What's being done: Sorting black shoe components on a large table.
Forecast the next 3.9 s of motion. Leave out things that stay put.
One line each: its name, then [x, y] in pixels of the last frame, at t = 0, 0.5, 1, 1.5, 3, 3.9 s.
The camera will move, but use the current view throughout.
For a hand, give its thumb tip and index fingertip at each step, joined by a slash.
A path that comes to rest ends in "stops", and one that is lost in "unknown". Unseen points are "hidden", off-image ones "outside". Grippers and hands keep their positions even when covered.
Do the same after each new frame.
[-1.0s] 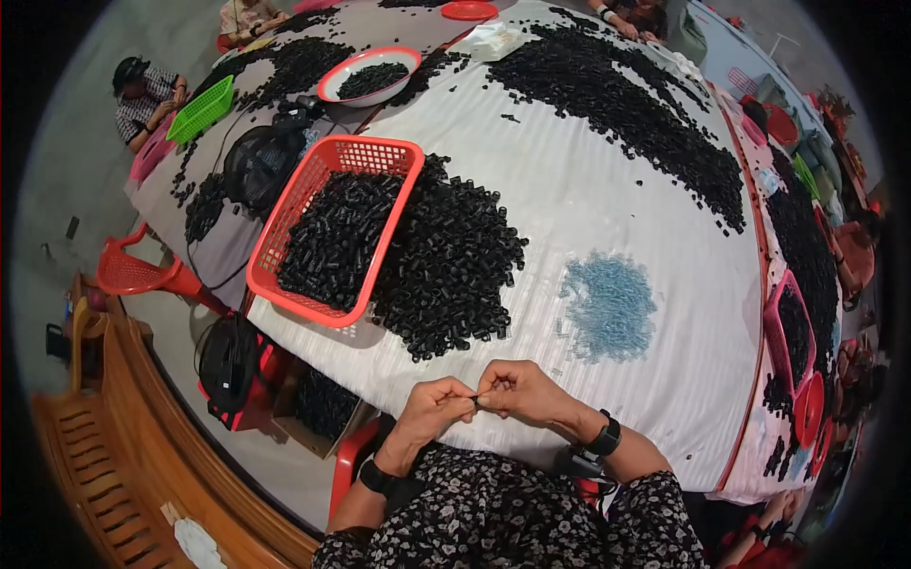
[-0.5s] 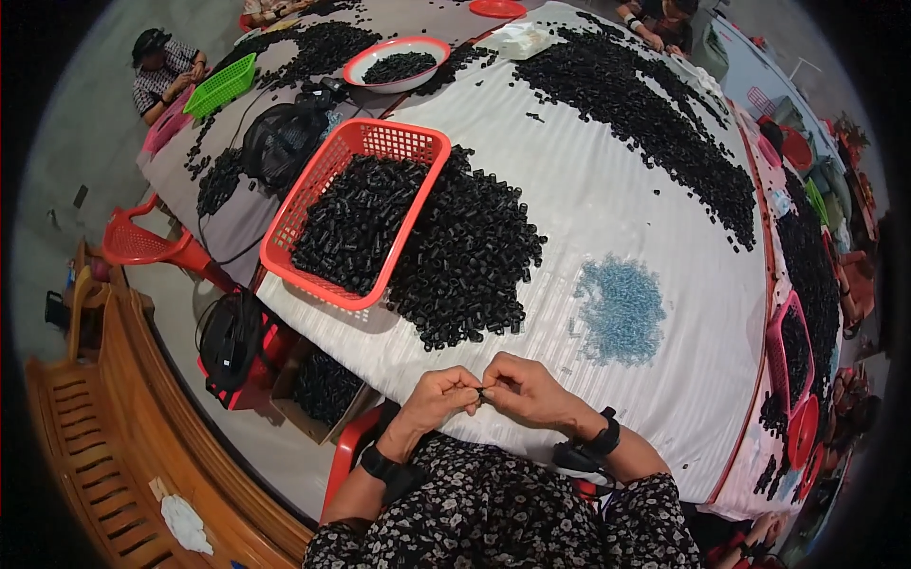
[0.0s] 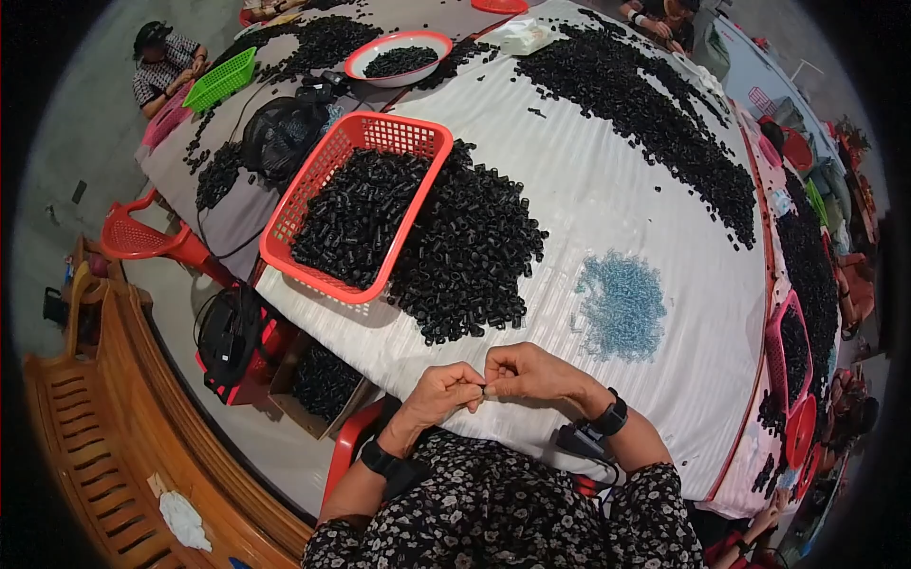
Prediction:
small black plastic piece: [483, 390] [484, 385] [484, 385] [484, 378] [481, 381] [486, 371]
small black plastic piece: hidden hidden hidden hidden [500, 326] [498, 370]
left hand: [478, 388]/[483, 388] [480, 383]/[486, 383] [479, 382]/[484, 382] [474, 373]/[483, 371] [474, 380]/[481, 377] [478, 371]/[485, 367]
right hand: [490, 390]/[498, 384] [492, 385]/[502, 383] [490, 392]/[500, 391] [493, 379]/[495, 380] [546, 317]/[544, 314] [507, 366]/[500, 357]

